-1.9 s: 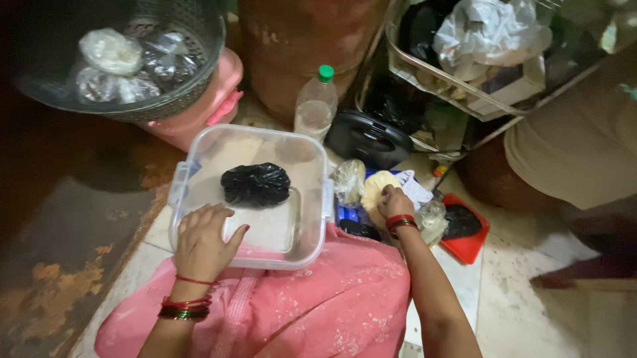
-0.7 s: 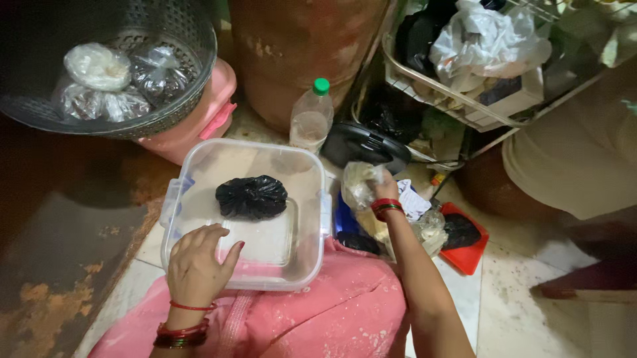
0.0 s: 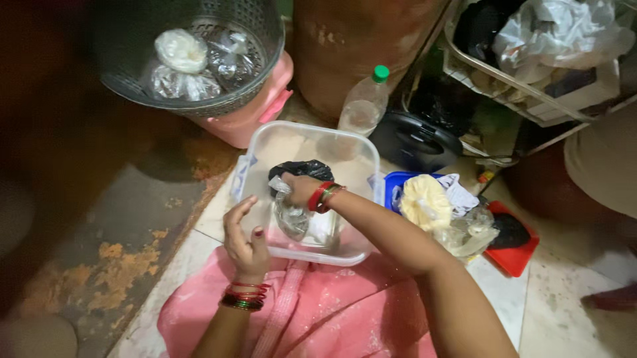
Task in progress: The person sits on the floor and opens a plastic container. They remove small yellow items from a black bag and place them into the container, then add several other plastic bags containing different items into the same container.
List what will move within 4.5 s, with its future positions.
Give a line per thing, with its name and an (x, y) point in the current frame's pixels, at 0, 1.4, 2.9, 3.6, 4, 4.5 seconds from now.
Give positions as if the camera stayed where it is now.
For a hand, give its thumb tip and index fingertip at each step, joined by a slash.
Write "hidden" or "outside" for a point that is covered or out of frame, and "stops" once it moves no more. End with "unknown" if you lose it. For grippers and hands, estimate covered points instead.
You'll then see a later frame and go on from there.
clear bag of dried leaves: (292, 214) (280, 207) (294, 214) (306, 227) (303, 231) (294, 234)
knotted clear bag of beige food: (461, 242) (461, 242) (461, 242) (440, 243) (443, 241) (456, 235)
left hand: (260, 226)/(248, 201) (260, 214)/(250, 199) (247, 205)/(231, 179) (301, 221)/(303, 188) (288, 235)/(310, 220) (278, 236)/(292, 225)
right hand: (285, 203)/(286, 182) (280, 243)/(265, 234) (319, 190)/(311, 182) (429, 252)/(459, 215) (422, 256)/(438, 235) (475, 235)/(474, 224)

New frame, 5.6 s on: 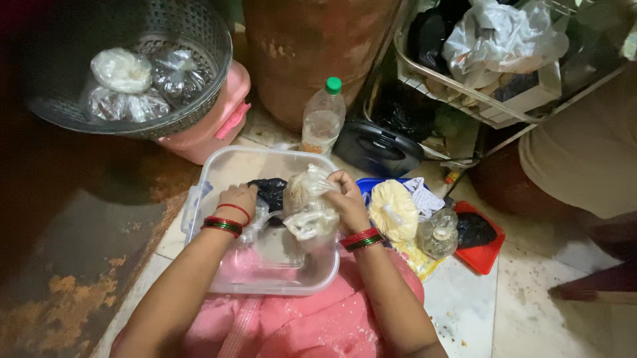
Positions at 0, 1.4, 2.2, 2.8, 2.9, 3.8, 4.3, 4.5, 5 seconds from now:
clear bag of dried leaves: (255, 221) (274, 255) stops
knotted clear bag of beige food: (311, 204) (233, 199) (213, 183) (206, 185) (208, 185) (218, 189) (208, 189) (218, 188) (222, 189)
small clear bag of greenish spice: (438, 233) (429, 227) (277, 232) (287, 222) (295, 223) (287, 233) stops
clear carrier bag with yellow printed packet: (418, 259) (418, 259) (418, 259) (418, 259) (418, 259) (418, 259) (405, 246) (407, 245) (412, 238)
left hand: (251, 200)/(252, 192) (198, 202)/(194, 191) (195, 187)/(175, 172) (207, 194)/(188, 174) (210, 193)/(191, 173) (185, 194)/(177, 177) (177, 197)/(182, 191) (183, 197)/(183, 181) (190, 190)/(182, 174)
right hand: (325, 192)/(328, 183) (413, 241)/(435, 231) (299, 248)/(287, 223) (257, 243)/(257, 238) (273, 242)/(272, 236) (413, 212)/(418, 209) (404, 255)/(404, 257) (406, 252)/(405, 253) (408, 247)/(419, 238)

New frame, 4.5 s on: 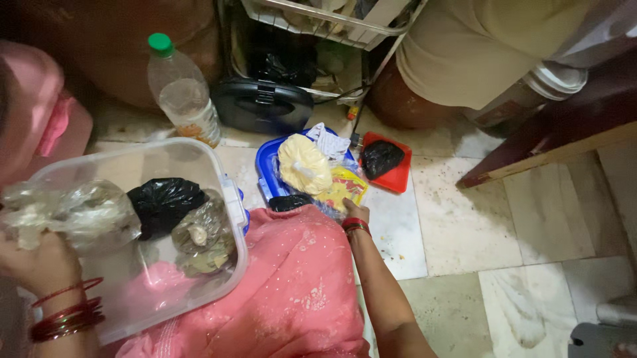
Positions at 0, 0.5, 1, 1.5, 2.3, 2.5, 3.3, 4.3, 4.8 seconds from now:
knotted clear bag of beige food: (85, 214) (81, 215) (79, 214) (107, 221) (88, 308) outside stops
clear carrier bag with yellow printed packet: (342, 190) (345, 181) (361, 184) (409, 171) (121, 208) (114, 206) (128, 247) (164, 258) (184, 266)
left hand: (50, 238)/(39, 220) (49, 229)/(24, 214) (46, 226)/(24, 213) (90, 219)/(68, 208) (91, 196)/(72, 167) (123, 205)/(100, 186) (54, 199)/(40, 194) (168, 183)/(172, 165) (215, 206)/(149, 149)
right hand: (344, 196)/(345, 197) (345, 191)/(353, 179) (392, 196)/(395, 184) (461, 186)/(466, 168) (251, 253)/(233, 238) (209, 279)/(196, 211) (254, 178)/(247, 184) (200, 180)/(187, 161) (215, 184)/(200, 175)

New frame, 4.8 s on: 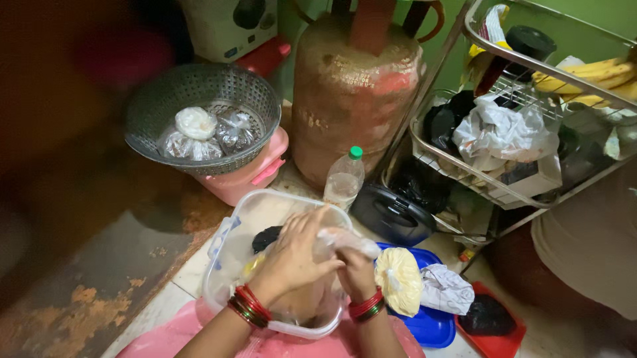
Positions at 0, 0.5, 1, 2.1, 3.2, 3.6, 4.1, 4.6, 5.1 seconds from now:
clear carrier bag with yellow printed packet: (304, 288) (303, 277) (299, 288) (292, 229) (308, 241) (336, 219) (338, 215) (302, 216) (267, 220)
knotted black plastic bag: (267, 240) (267, 240) (267, 240) (267, 240) (267, 240) (267, 240) (286, 242) (275, 246) (261, 247)
left hand: (337, 260)/(323, 206) (308, 234)/(303, 216) (320, 256)/(319, 244) (236, 189)/(239, 193) (305, 226)/(303, 196) (304, 240)/(302, 225) (290, 248)/(292, 232) (294, 228)/(294, 217) (290, 252)/(289, 254)
right hand: (333, 247)/(326, 236) (355, 241)/(328, 218) (340, 236)/(331, 233) (324, 264)/(330, 266) (322, 241)/(322, 237) (345, 232)/(353, 216) (357, 232)/(361, 227) (332, 233)/(332, 215) (292, 227)/(292, 222)

